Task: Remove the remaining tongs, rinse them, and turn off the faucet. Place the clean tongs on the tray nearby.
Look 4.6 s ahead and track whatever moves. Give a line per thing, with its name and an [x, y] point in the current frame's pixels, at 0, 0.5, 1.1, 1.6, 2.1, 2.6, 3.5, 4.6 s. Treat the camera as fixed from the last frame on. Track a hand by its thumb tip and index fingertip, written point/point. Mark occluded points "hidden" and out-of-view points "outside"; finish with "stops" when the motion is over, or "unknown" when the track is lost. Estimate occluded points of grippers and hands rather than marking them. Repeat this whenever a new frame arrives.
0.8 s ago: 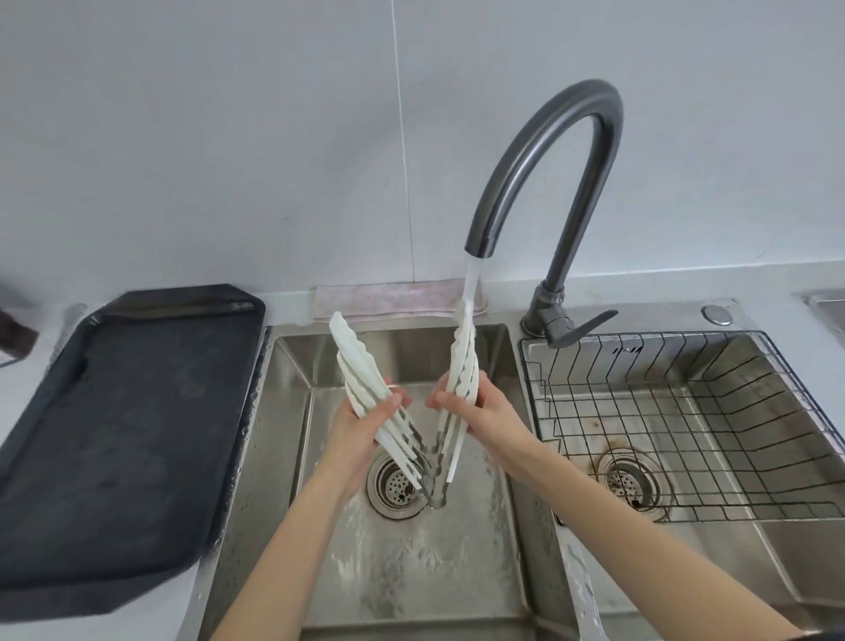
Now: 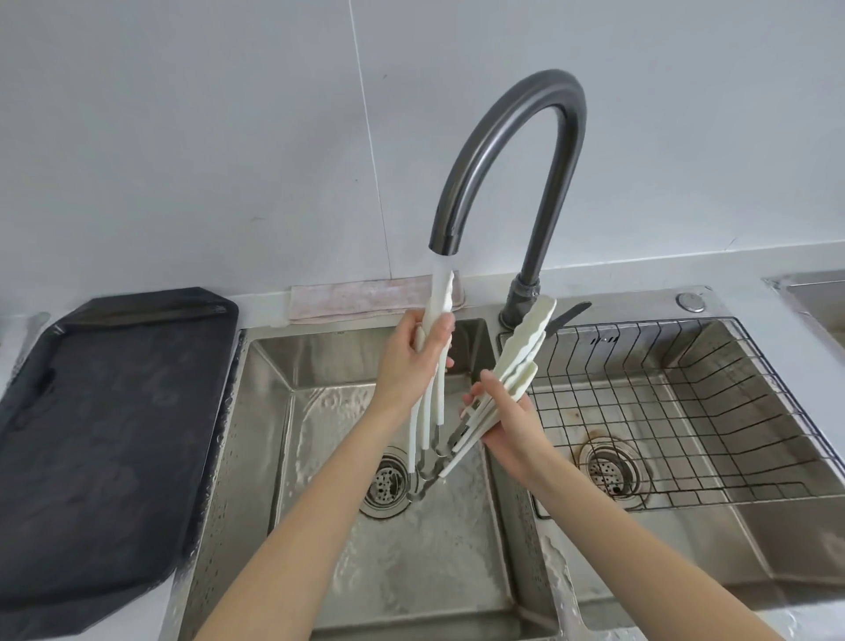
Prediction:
bunch of white tongs: [459, 394] [460, 392] [444, 395] [440, 399] [424, 401] [373, 425] [160, 398] [146, 399]
left hand: [450, 313]/[448, 324] [441, 355]/[427, 327] [421, 383]/[420, 374] [418, 386]/[414, 379] [400, 392]/[393, 383] [350, 420]/[343, 407] [129, 369]/[131, 366] [123, 406]/[108, 382]
right hand: [475, 373]/[479, 387] [477, 368]/[485, 378] [540, 324]/[534, 327] [569, 290]/[561, 303] [470, 365]/[490, 348] [389, 424]/[394, 415] [181, 385]/[188, 383] [166, 402]/[187, 344]

